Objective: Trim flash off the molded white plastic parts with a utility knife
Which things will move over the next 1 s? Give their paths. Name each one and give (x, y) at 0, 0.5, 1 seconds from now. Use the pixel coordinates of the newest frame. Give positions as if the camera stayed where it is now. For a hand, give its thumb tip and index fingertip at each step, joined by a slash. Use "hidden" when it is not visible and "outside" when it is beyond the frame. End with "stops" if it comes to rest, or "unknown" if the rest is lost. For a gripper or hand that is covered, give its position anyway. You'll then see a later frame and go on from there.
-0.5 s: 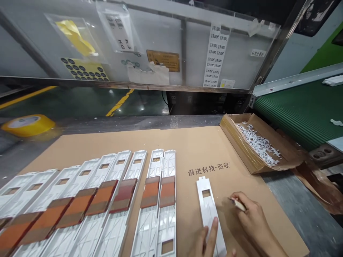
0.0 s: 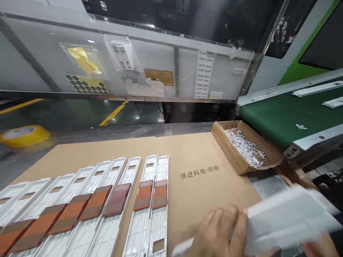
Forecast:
long white plastic part with square cutout: (265, 226) (201, 227) (200, 224)
utility knife with cream handle: (224, 210) (222, 218) (205, 229)
left hand: (248, 244)/(240, 212) (199, 244)/(192, 219) (201, 239)/(192, 220)
right hand: (295, 202)/(285, 198) (222, 223)/(216, 207) (205, 229)/(198, 209)

